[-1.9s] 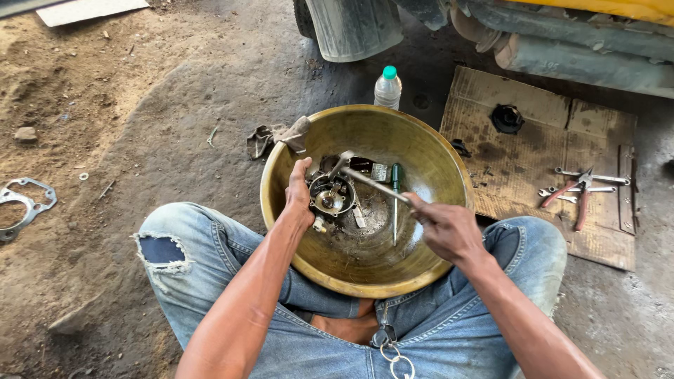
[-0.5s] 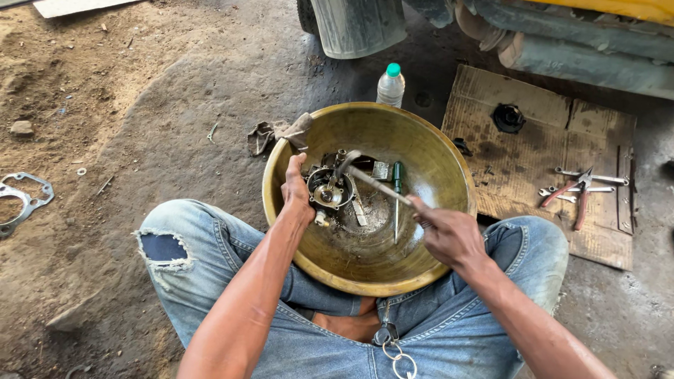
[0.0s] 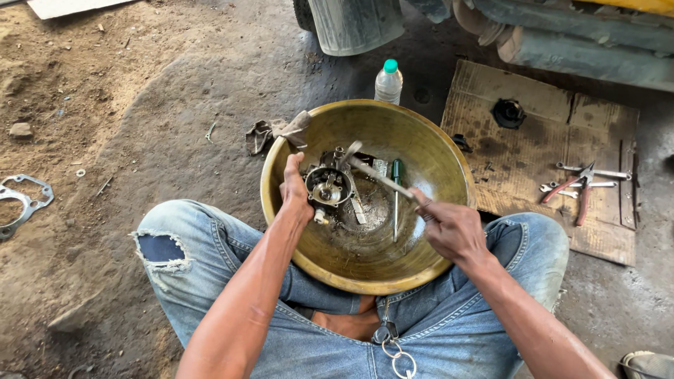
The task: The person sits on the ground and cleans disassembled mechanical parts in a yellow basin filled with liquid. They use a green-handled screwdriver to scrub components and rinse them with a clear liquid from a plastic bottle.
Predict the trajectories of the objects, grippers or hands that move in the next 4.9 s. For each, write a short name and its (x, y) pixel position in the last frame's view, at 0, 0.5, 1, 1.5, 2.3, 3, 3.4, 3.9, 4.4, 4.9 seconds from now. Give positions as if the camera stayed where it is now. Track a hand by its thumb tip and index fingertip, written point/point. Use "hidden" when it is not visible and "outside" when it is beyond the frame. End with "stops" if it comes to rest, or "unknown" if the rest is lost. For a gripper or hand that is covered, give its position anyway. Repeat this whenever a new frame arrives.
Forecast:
round metal carburetor body: (327, 187) (328, 185) (318, 177) (335, 190) (353, 227) (360, 229) stops
metal T-handle socket wrench: (383, 180) (382, 182) (378, 185) (368, 183) stops
green-handled screwdriver: (396, 191) (396, 191) (396, 191) (394, 190) (392, 174) (382, 175) (379, 181) (376, 187) (372, 191) (369, 191)
left hand: (300, 154)/(309, 173) (301, 155)/(304, 170) (282, 146)/(293, 147) (312, 161)/(314, 165) (338, 209)/(323, 210) (344, 218)/(329, 211) stops
right hand: (435, 214)/(413, 194) (424, 212)/(408, 193) (420, 212)/(407, 197) (390, 178)/(401, 168) (403, 137)/(391, 145) (404, 135)/(384, 149) (397, 145)/(386, 155) (391, 159)/(388, 166) (386, 160)/(383, 168) (383, 158)/(382, 173)

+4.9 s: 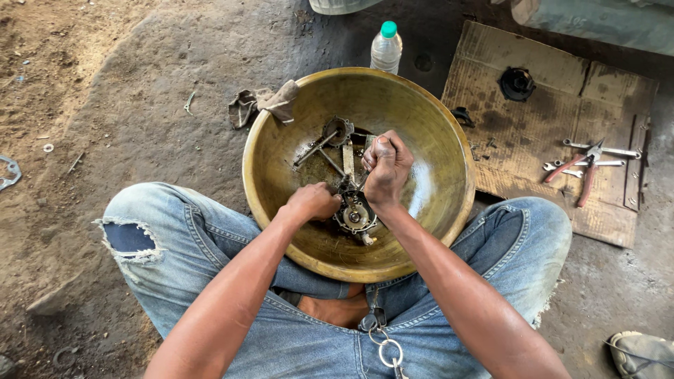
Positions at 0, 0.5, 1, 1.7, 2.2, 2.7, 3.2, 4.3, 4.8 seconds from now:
round metal carburetor body: (355, 213) (354, 213) (347, 222) stops
left hand: (339, 197)/(323, 190) (336, 202)/(329, 199) (335, 203)/(333, 194) (349, 187)/(343, 163) (358, 181)/(359, 174) (351, 193)/(353, 188) (356, 191)/(363, 185) (367, 185)/(365, 157) (366, 183)/(369, 170)
right hand: (382, 139)/(381, 156) (381, 133)/(382, 148) (378, 140)/(377, 152) (357, 168)/(357, 142) (356, 183)/(357, 163) (354, 183)/(356, 160) (356, 170)/(364, 130) (355, 171)/(354, 156) (359, 169)/(358, 142)

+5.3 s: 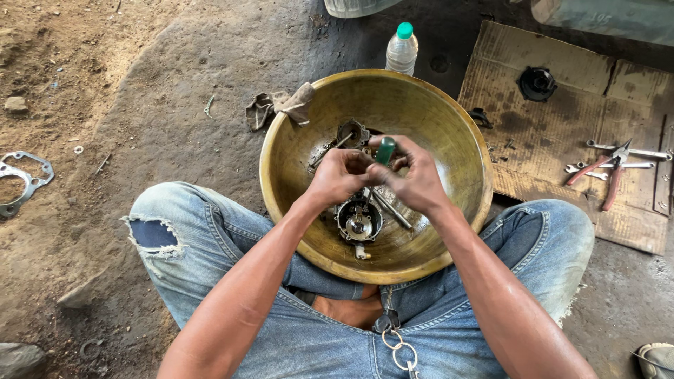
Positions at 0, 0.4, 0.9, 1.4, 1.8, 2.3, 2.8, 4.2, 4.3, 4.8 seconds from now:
left hand: (379, 178)/(375, 172) (376, 185)/(377, 178) (379, 190)/(378, 186) (372, 191)/(378, 185) (375, 194)/(379, 184) (376, 194)/(377, 188) (378, 196)/(377, 186) (366, 190)/(379, 182) (364, 192)/(379, 181) (373, 189)/(380, 182)

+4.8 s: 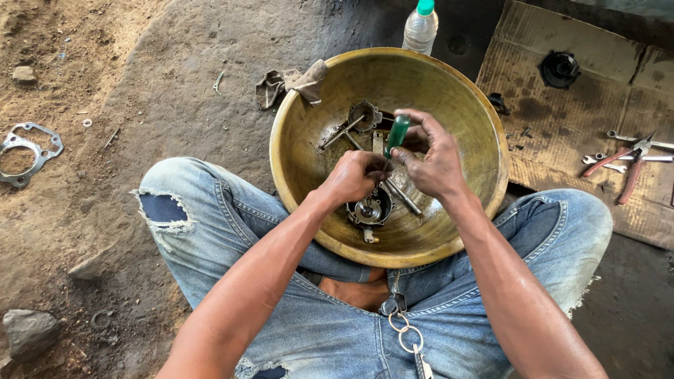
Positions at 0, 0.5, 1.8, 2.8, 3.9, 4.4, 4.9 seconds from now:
green-handled screwdriver: (391, 151) (395, 149) (379, 154) (370, 158) (375, 151) (372, 145) (368, 144)
left hand: (384, 175)/(391, 168) (383, 176)/(383, 174) (369, 179)/(368, 168) (364, 233)/(361, 154) (367, 156)/(371, 142) (378, 163)/(376, 140) (373, 165)/(366, 154)
right hand: (394, 153)/(397, 119) (381, 159)/(385, 141) (367, 160)/(370, 125) (372, 118)/(377, 139) (371, 143)/(358, 125) (371, 138)/(357, 126) (377, 138)/(355, 122)

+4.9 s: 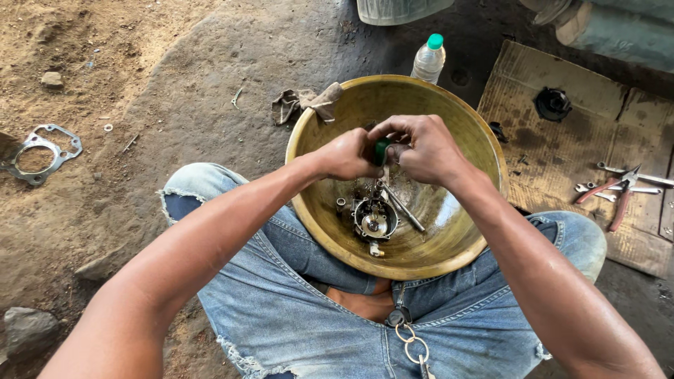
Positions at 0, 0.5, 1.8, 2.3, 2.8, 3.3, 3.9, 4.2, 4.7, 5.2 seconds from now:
left hand: (383, 176)/(376, 167) (383, 167)/(385, 156) (382, 176)/(379, 165) (379, 171)/(382, 168) (382, 167)/(379, 157) (379, 172)/(384, 161) (380, 173)/(385, 161) (378, 174)/(382, 153) (381, 176)/(381, 167) (383, 191)/(374, 183)
right hand: (390, 151)/(371, 136) (378, 140)/(364, 128) (372, 159)/(382, 124) (379, 161)/(372, 129) (374, 149)/(368, 134) (384, 154)/(377, 124) (379, 158)/(372, 126) (377, 157)/(374, 127) (381, 158)/(369, 133) (388, 152)/(379, 119)

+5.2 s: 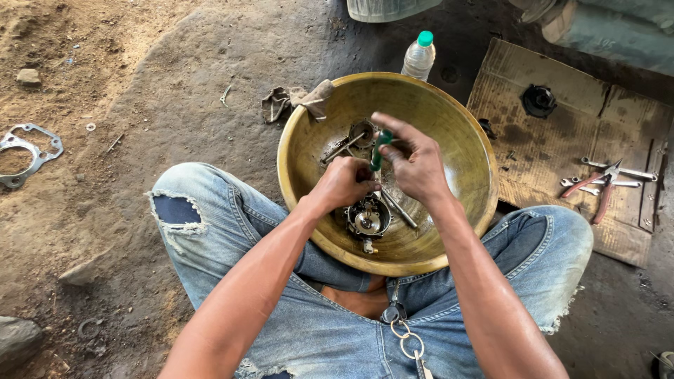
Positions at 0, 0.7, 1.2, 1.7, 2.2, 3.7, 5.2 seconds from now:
green-handled screwdriver: (377, 159) (426, 155) (441, 162) (429, 184) (438, 178) (403, 182) (403, 182)
left hand: (378, 189)/(369, 181) (351, 206)/(354, 204) (351, 206)/(355, 202) (352, 207)/(359, 200) (360, 186)/(344, 187) (349, 203)/(351, 191) (357, 216)/(349, 202)
right hand: (383, 151)/(374, 118) (448, 140)/(460, 115) (468, 139)/(467, 132) (437, 155)/(434, 157) (447, 149)/(447, 153) (382, 208)/(385, 209) (387, 202)/(381, 204)

